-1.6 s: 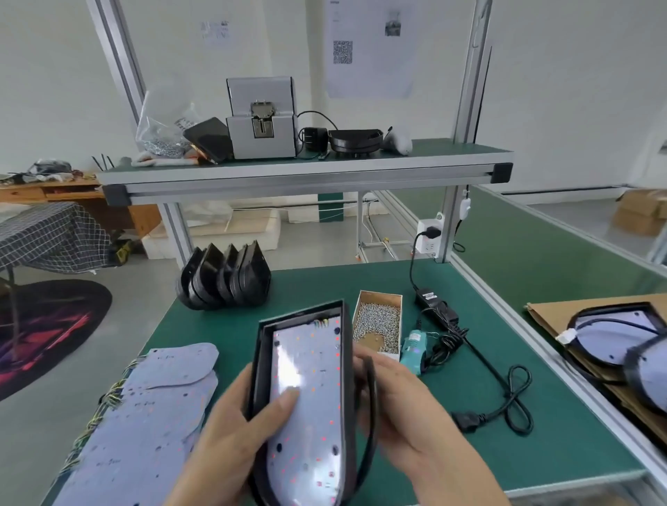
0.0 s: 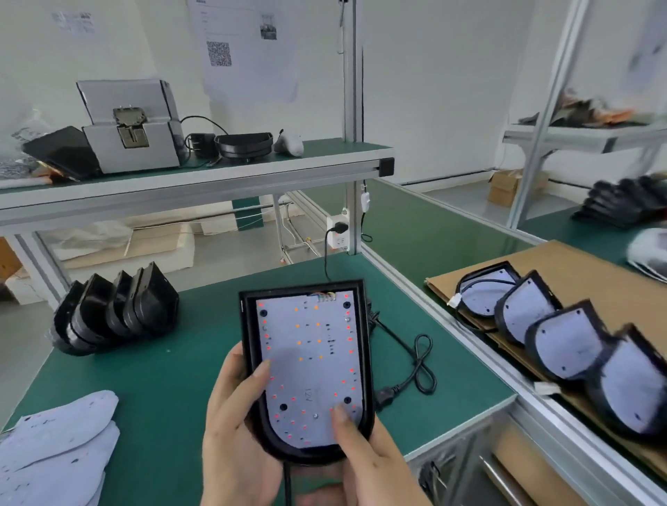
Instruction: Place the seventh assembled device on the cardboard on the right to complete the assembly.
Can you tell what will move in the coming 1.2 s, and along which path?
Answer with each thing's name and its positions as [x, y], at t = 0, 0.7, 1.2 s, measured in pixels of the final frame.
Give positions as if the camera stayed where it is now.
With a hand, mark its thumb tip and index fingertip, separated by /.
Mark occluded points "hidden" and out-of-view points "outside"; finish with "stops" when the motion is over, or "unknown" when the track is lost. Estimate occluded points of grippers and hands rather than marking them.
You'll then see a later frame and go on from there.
black-framed LED device with cable: [307, 370] outside hidden
left hand: [273, 375]/[276, 338] [601, 457]/[590, 408] unknown
right hand: [334, 428]/[319, 396] outside unknown

